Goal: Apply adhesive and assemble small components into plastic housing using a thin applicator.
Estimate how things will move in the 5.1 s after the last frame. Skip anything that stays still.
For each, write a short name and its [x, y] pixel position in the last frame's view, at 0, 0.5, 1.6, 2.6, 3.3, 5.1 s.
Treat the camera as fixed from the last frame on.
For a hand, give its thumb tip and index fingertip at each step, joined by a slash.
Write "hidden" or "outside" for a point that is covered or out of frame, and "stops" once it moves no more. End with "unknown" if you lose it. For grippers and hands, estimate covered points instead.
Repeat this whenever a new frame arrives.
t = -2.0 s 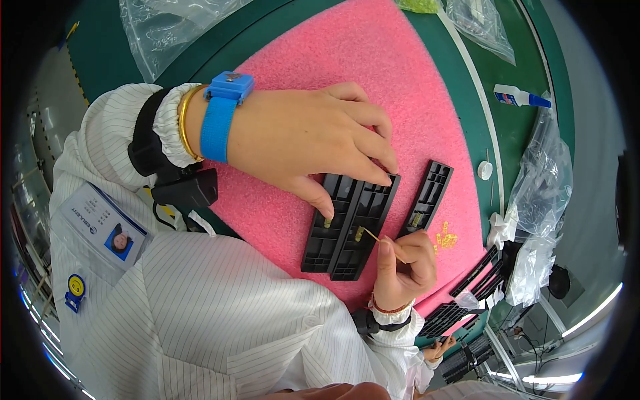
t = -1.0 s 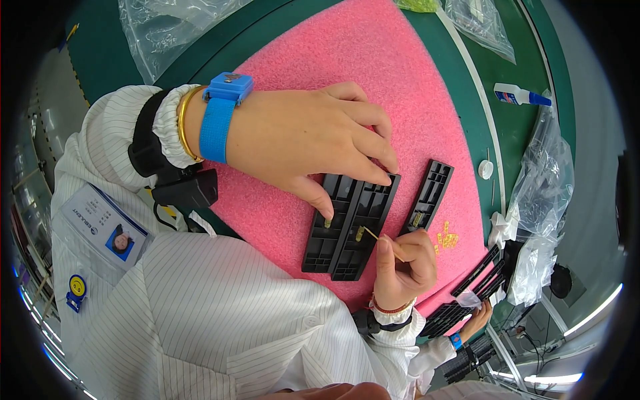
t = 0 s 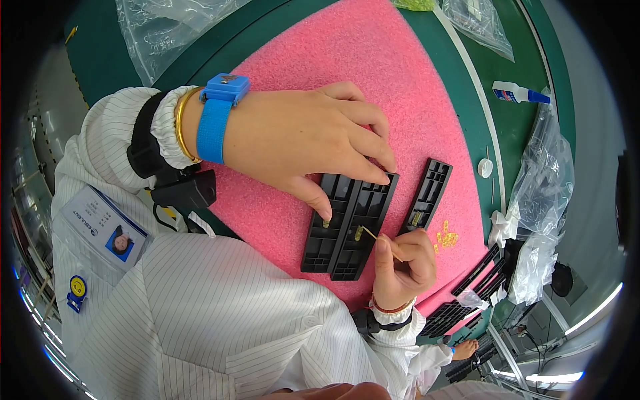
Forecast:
thin wooden toothpick applicator: [376, 238] [376, 238] [407, 240] [494, 169] [490, 194] [490, 194]
right hand: [372, 237]/[385, 250] [372, 237]/[385, 249] [402, 242]/[405, 241] [497, 175]/[496, 172] [454, 232]/[465, 226] [353, 244]/[357, 233]

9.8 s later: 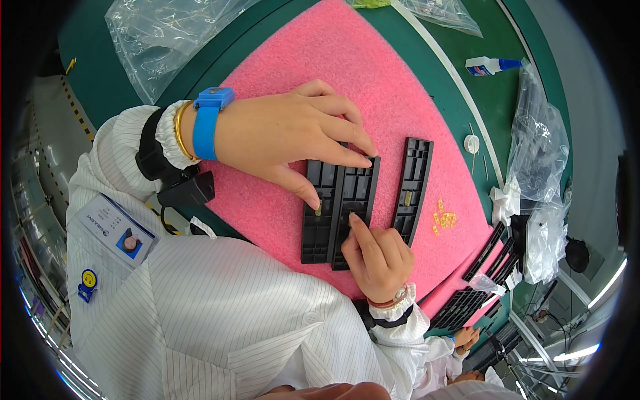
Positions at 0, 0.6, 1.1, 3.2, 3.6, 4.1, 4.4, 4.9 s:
right hand: [356, 231]/[356, 214] [356, 231]/[356, 213] [357, 231]/[356, 214] [360, 229]/[359, 213] [360, 231]/[358, 213] [359, 232]/[356, 213] [367, 236]/[368, 222] [428, 238]/[416, 236]

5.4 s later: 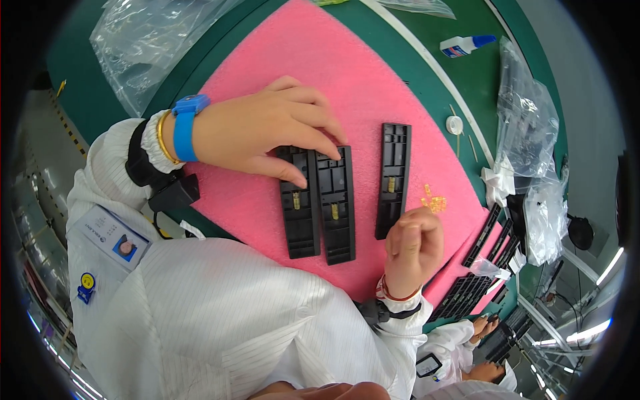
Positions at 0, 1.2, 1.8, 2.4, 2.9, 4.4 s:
black ribbed plastic housing: [336, 207] [340, 206] [340, 206] [340, 206] [335, 206] [333, 189]
black ribbed plastic housing: [393, 182] [393, 182] [393, 182] [393, 182] [393, 182] [363, 188]
left hand: [289, 185]/[332, 161] [297, 176]/[322, 161] [298, 176]/[322, 161] [297, 176]/[322, 161] [296, 173]/[320, 159] [265, 203]/[369, 142]
right hand: [405, 223]/[403, 221] [343, 227]/[339, 210] [347, 224]/[342, 209] [347, 223]/[342, 208] [404, 207]/[414, 203] [307, 239]/[388, 205]

